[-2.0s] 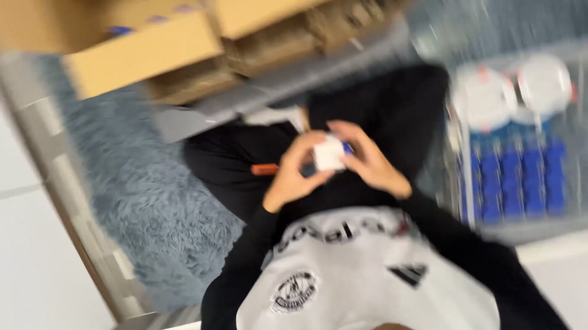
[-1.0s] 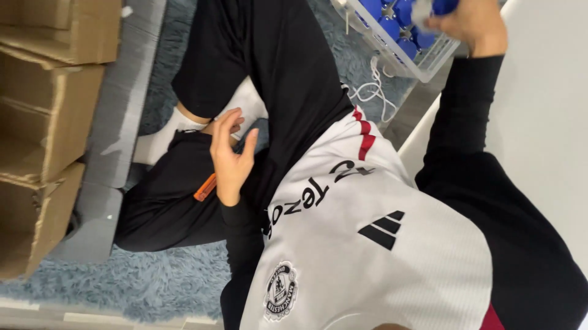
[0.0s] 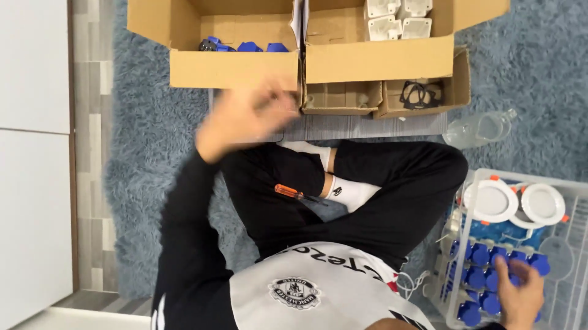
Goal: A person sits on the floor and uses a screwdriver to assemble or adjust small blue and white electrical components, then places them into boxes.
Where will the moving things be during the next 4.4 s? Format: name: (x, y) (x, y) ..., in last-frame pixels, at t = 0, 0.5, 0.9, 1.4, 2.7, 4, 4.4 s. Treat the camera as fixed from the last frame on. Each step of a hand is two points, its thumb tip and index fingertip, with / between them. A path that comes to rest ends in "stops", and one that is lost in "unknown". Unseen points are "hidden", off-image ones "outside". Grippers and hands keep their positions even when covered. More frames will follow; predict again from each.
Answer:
blue socket front with lid: hidden hidden hidden (238, 40) (308, 142) (317, 138) (315, 129)
left hand: (284, 109)/(286, 92) (258, 55)/(252, 37) (261, 51)/(257, 40) (255, 50)/(231, 36) (324, 156)/(324, 136) (324, 153)/(322, 126) (322, 159)/(327, 154)
right hand: (496, 264)/(509, 268) (400, 177)/(423, 168) (400, 175)/(419, 167) (419, 157)/(426, 150) (407, 105)/(411, 91) (356, 154)/(355, 144) (349, 159)/(348, 150)

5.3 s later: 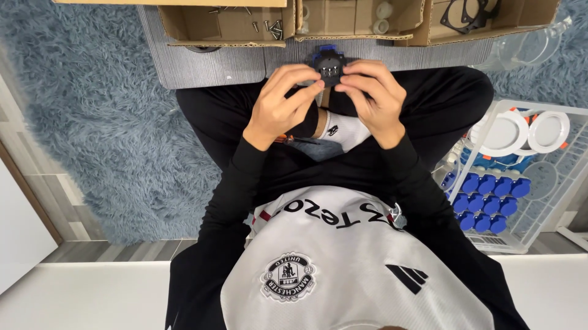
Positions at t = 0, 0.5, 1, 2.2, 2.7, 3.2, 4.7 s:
blue socket front with lid: (328, 65) (328, 72) (330, 74) (325, 71) (322, 82) (307, 109) (358, 137)
black rubber gasket: (329, 68) (328, 70) (330, 72) (325, 69) (322, 85) (307, 109) hidden
left hand: (317, 87)/(323, 83) (314, 90)/(318, 85) (313, 86)/(315, 85) (328, 87)/(313, 50) (324, 100)/(316, 60) (318, 127)/(309, 81) (365, 159)/(370, 126)

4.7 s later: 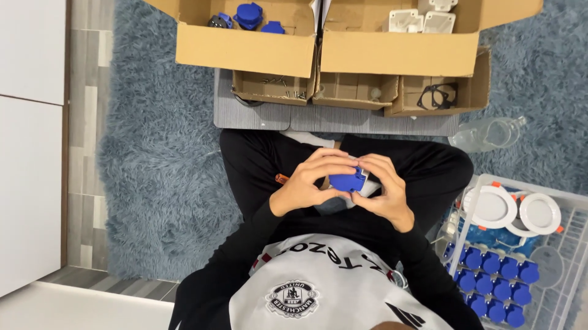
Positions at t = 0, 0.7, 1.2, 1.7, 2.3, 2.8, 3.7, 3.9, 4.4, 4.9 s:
blue socket front with lid: (347, 179) (308, 173) (293, 173) (291, 176) (295, 179) (310, 186) (311, 198) (319, 208) (332, 215) (334, 148)
white socket housing: (368, 185) (317, 161) (301, 159) (301, 164) (309, 170) (325, 180) (322, 189) (324, 194) (331, 196) (329, 145)
small white threaded plug: hidden hidden hidden hidden (353, 143) (341, 183) (336, 190) (339, 190) hidden hidden
left hand: (352, 196)/(355, 169) (328, 187)/(321, 157) (315, 184)/(306, 157) (313, 182)/(306, 157) (309, 182)/(306, 156) (321, 183)/(318, 163) (326, 196)/(322, 174) (334, 209)/(326, 183) (344, 215)/(340, 190) (345, 157)/(336, 127)
right hand: (348, 186)/(360, 161) (360, 150)/(376, 137) (350, 94)/(363, 104) (349, 93)/(358, 96) (347, 150)/(355, 131) (339, 189)/(339, 180) (336, 195)/(335, 189) (335, 194)/(336, 190) (346, 176)/(339, 186) (295, 191)/(295, 176)

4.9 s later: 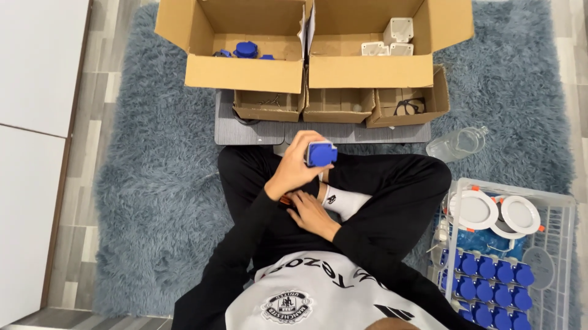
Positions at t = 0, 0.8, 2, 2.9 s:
blue socket front with lid: (322, 154) (313, 132) (313, 120) (313, 120)
white socket housing: (317, 152) (310, 135) (311, 125) (311, 125)
orange-handled screwdriver: (288, 201) (320, 188) (261, 71) (330, 115)
left hand: (332, 167)/(322, 141) (325, 146)/(313, 121) (333, 150)/(313, 124) (289, 126)/(288, 118)
right hand: (289, 210)/(289, 196) (324, 202)/(321, 187) (330, 99)/(343, 93) (384, 138)/(403, 133)

